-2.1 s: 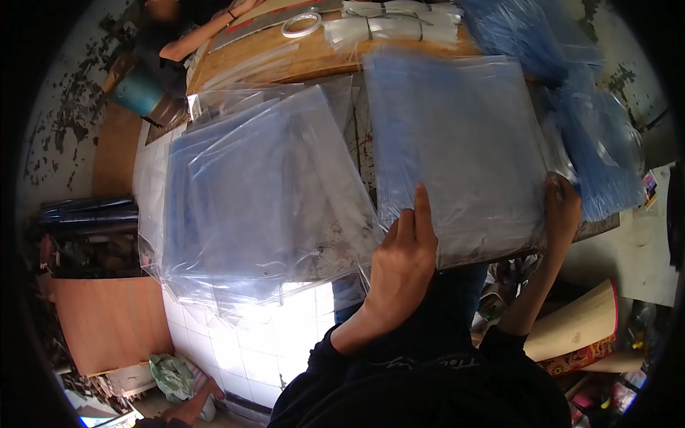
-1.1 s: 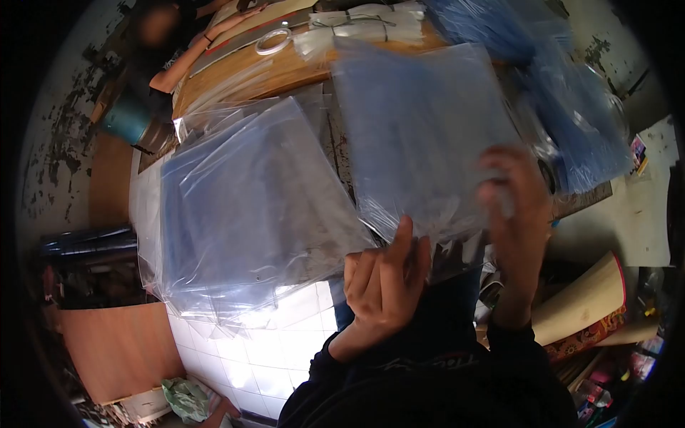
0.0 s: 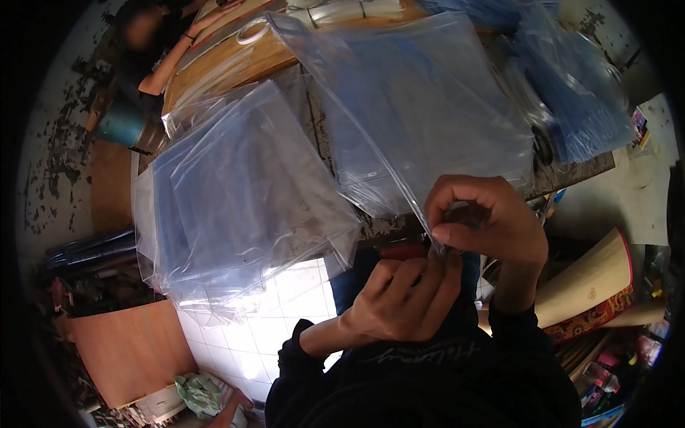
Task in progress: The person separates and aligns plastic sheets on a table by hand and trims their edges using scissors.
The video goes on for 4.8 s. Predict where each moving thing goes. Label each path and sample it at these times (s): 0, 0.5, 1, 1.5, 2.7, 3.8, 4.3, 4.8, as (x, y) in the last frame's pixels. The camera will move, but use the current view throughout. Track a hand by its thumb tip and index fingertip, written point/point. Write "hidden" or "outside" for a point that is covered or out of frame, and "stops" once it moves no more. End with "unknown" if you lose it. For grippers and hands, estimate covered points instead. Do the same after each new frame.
clear plastic sheet: (391, 128) (406, 128) (437, 124) (421, 129) (421, 114) hidden hidden hidden
left hand: (438, 272)/(448, 253) (439, 255)/(432, 234) (447, 254)/(432, 246) (407, 244)/(451, 220) (389, 238)/(387, 185) (408, 223)/(394, 181) (405, 212)/(396, 176) (406, 216)/(399, 180)
right hand: (433, 234)/(431, 224) (446, 220)/(442, 214) (476, 203)/(470, 198) (455, 214)/(453, 204) (415, 286)/(414, 214) unknown

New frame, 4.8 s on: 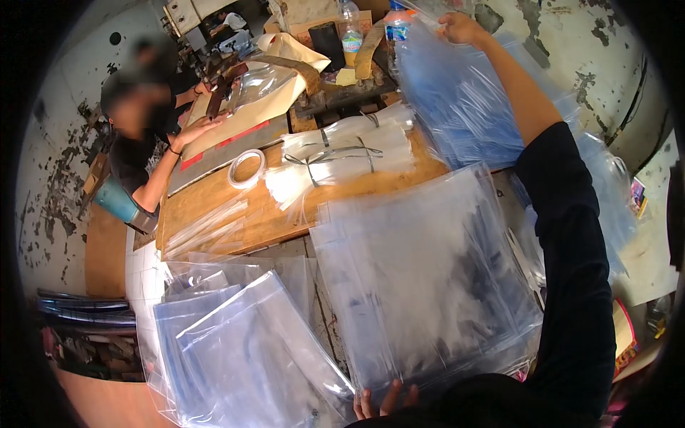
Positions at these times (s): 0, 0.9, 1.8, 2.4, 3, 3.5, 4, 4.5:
clear plastic sheet: (262, 348) (266, 356) (308, 359) (331, 346) (340, 349) (381, 359) (389, 361) (383, 354)
left hand: (413, 395)/(409, 378) outside/(341, 416) outside (441, 419)/(429, 403) (428, 426)/(432, 420) outside outside outside/(289, 425)
right hand: (445, 30)/(438, 23) outside outside/(428, 406) (447, 409)/(440, 396) (449, 408)/(443, 393) (484, 398)/(477, 390) (480, 400)/(468, 399) (491, 385)/(479, 391)

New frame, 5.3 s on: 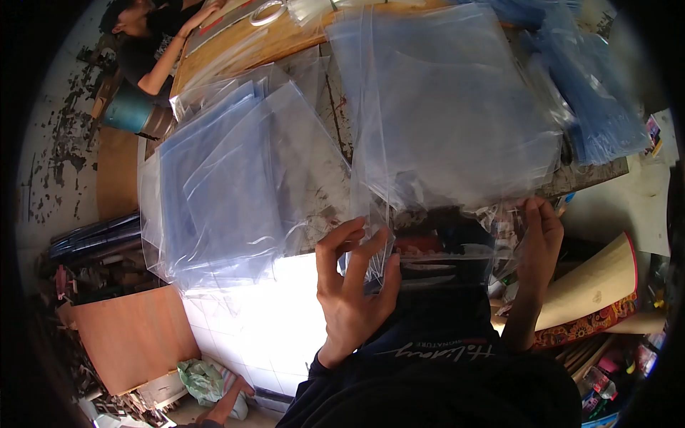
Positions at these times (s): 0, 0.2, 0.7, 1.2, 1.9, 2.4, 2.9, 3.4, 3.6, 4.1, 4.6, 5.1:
clear plastic sheet: (444, 150) (428, 144) (434, 149) (454, 110) (452, 111) (452, 111) hidden hidden hidden hidden hidden hidden
clear plastic sheet: (273, 182) (273, 182) (273, 182) (273, 182) (289, 209) (287, 215) (290, 206) (469, 131) (469, 139) (466, 139) (522, 141) (515, 139)
left hand: (387, 256)/(384, 233) (351, 242)/(336, 232) (315, 242)/(314, 216) (366, 282)/(348, 238) (374, 297)/(378, 266) (380, 315)/(370, 271) (240, 327)/(242, 317) (353, 234)/(321, 197) (386, 258)/(337, 197) (448, 268)/(485, 224) (478, 285)/(517, 243) (483, 271)/(497, 226)
right hand: (532, 200)/(519, 204) (533, 201)/(520, 204) (580, 163)/(566, 164) (567, 93)/(571, 78) (402, 248)/(388, 249) (388, 242)/(384, 215) (409, 244)/(403, 206) (573, 207)/(558, 188) (565, 203)/(550, 185) (521, 197)/(523, 175) (550, 261)/(543, 242) (525, 268)/(519, 241)

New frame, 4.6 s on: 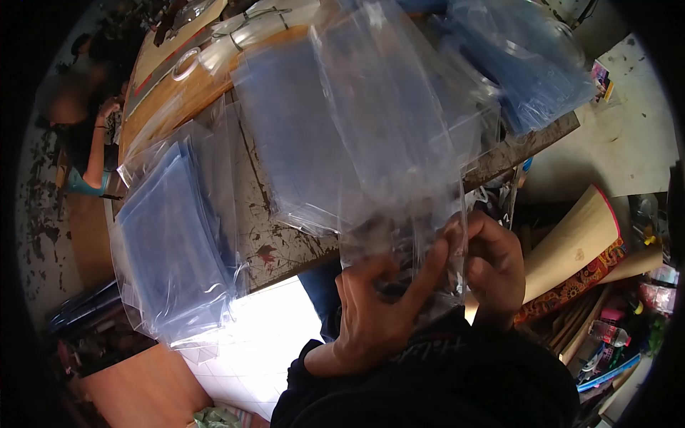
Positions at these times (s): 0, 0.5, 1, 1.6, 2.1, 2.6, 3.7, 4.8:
clear plastic sheet: (396, 150) (393, 148) (344, 132) (349, 115) hidden hidden hidden hidden
stack of bluish plastic sheets: (353, 118) (353, 118) (353, 118) (353, 118) (357, 108) (354, 107) (350, 97) (352, 99)
left hand: (408, 295)/(433, 249) (408, 282)/(399, 240) (233, 240)/(217, 186) (337, 224)/(321, 214) (336, 205)/(315, 202) (318, 213)/(306, 203) (305, 185)/(285, 169) (315, 226)/(320, 202)
right hand: (464, 266)/(455, 246) (440, 277)/(427, 251) (376, 218)/(341, 189) (470, 155)/(424, 136) (410, 172)/(366, 155) (375, 189)/(344, 182) (371, 144)/(344, 140) (373, 197)/(363, 181)

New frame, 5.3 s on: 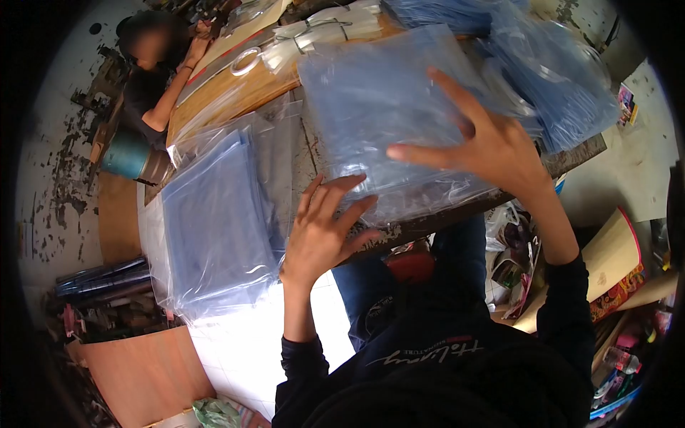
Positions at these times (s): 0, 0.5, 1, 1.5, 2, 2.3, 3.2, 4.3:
stack of bluish plastic sheets: (401, 105) (405, 99) (405, 108) (402, 100) (409, 105) (411, 84) (396, 151) hidden
left hand: (370, 227)/(370, 201) (381, 202)/(363, 167) (385, 222)/(383, 202) (395, 212)/(374, 179) (377, 186)/(373, 182) (339, 169)/(298, 148) (316, 169)/(302, 149) unknown
right hand: (447, 136)/(416, 128) (438, 140)/(407, 118) (433, 151)/(388, 162) (445, 130)/(408, 129) (424, 177)/(393, 170) (433, 118)/(397, 66) (455, 115)/(454, 87) unknown

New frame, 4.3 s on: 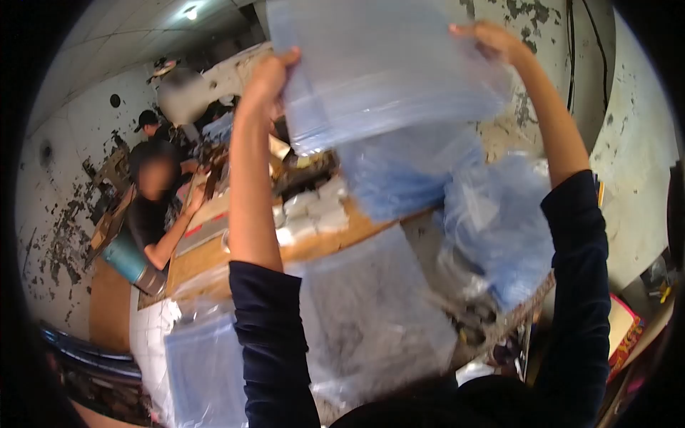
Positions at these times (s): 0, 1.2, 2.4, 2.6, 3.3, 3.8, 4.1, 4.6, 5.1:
stack of bluish plastic sheets: (385, 64) (410, 149) (410, 149) (410, 149) hidden hidden hidden hidden hidden
clear plastic sheet: (205, 369) (205, 369) (214, 378) (199, 383) (312, 357) (312, 357) (312, 360) (312, 361) (317, 365)
left hand: (302, 50)/(306, 62) (331, 156)/(327, 157) (223, 420)/(225, 415) outside (359, 412)/(353, 409) (348, 412)/(348, 408) (341, 411)/(344, 407) (340, 410)/(344, 407) (387, 420)/(383, 412)
right hand: (452, 35)/(453, 40) (476, 68)/(473, 76) (393, 393)/(389, 375) (382, 401)/(376, 387) (385, 403)/(385, 385) (383, 409)/(383, 389) (384, 419)/(379, 399) (386, 415)/(381, 402) (394, 409)/(391, 405)

